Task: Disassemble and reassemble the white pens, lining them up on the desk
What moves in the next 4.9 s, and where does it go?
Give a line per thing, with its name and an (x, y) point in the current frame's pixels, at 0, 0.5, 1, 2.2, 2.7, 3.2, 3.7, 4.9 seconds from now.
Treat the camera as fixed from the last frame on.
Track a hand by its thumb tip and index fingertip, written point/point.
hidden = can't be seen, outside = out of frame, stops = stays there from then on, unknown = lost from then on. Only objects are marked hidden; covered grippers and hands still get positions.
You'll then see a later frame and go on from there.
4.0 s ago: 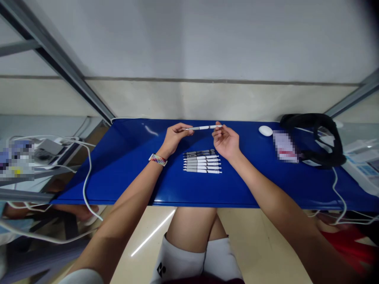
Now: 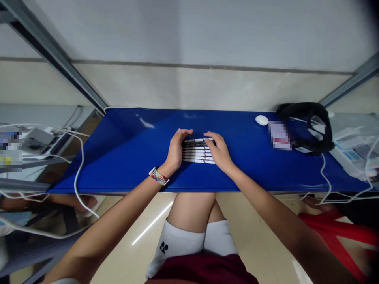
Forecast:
white pen with grey grip: (199, 161) (199, 161) (198, 160) (205, 121) (198, 121) (199, 122) (199, 125) (198, 121)
left hand: (180, 128)/(191, 134) (178, 128)/(184, 133) (176, 128)/(182, 134) (201, 123)/(202, 120) (193, 123)/(194, 123) (193, 124)/(193, 123) (194, 127)/(192, 127) (186, 113)/(189, 122)
right hand: (206, 139)/(203, 135) (201, 160)/(196, 159) (206, 170)/(198, 162) (209, 120)/(207, 120) stops

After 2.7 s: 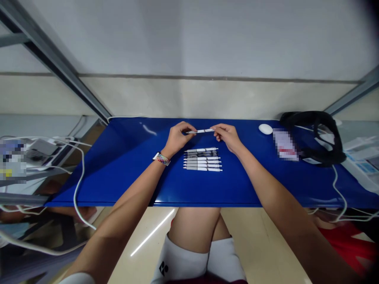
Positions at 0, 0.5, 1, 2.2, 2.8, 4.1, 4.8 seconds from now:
left hand: (196, 133)/(197, 132) (196, 134)/(196, 133) (196, 136)/(195, 136) (189, 123)/(192, 131) (193, 128)/(192, 132) (186, 125)/(186, 126) (185, 122)/(186, 130)
right hand: (213, 128)/(211, 129) (212, 132)/(211, 128) (211, 133)/(211, 131) (213, 131)/(212, 128) (214, 129)/(214, 127) (223, 121)/(223, 124) (225, 121)/(225, 125)

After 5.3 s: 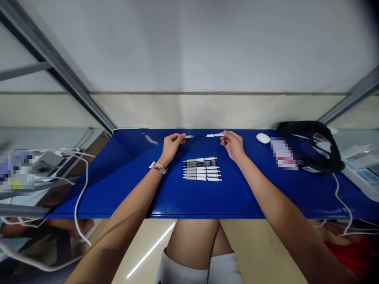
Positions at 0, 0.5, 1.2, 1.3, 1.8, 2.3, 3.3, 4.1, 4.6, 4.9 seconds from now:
left hand: (186, 133)/(185, 141) (186, 134)/(185, 141) (186, 134)/(186, 141) (186, 134)/(185, 141) (187, 134)/(186, 141) (187, 134)/(186, 141) (189, 134)/(186, 150) (194, 142)/(191, 133) (194, 143)/(190, 128) (193, 142)/(190, 128)
right hand: (223, 131)/(223, 133) (223, 130)/(224, 133) (222, 130)/(222, 133) (222, 130)/(222, 133) (222, 131)/(222, 134) (222, 130)/(223, 134) (214, 138)/(213, 136) stops

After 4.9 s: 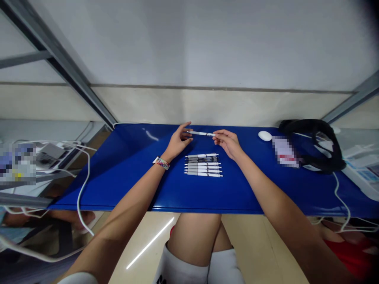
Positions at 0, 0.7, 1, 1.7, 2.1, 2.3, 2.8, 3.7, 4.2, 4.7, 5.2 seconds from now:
left hand: (195, 138)/(192, 124) (196, 138)/(196, 135) (194, 136)/(194, 132) stops
right hand: (215, 135)/(214, 134) (218, 133)/(214, 131) (221, 129)/(212, 128) (223, 129)/(217, 128) (222, 129)/(220, 127) (224, 130)/(220, 127) stops

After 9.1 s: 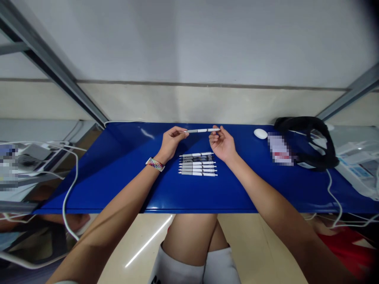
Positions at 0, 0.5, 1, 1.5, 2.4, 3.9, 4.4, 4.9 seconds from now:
white pen with grey grip: (201, 130) (201, 130) (201, 130) (201, 130) (199, 147) (197, 152) (195, 152) (196, 148)
left hand: (189, 134)/(186, 132) (189, 134)/(185, 132) (189, 134)/(185, 132) (188, 134)/(185, 132) (193, 147)/(195, 149) (184, 143)/(190, 145) (182, 143)/(189, 147) (182, 139)/(189, 145)
right hand: (218, 125)/(216, 126) (217, 130)/(217, 125) (217, 129)/(216, 126) (217, 127)/(215, 125) (208, 147)/(206, 147) (208, 150)/(202, 144) (207, 148)/(201, 145) (207, 146)/(201, 143)

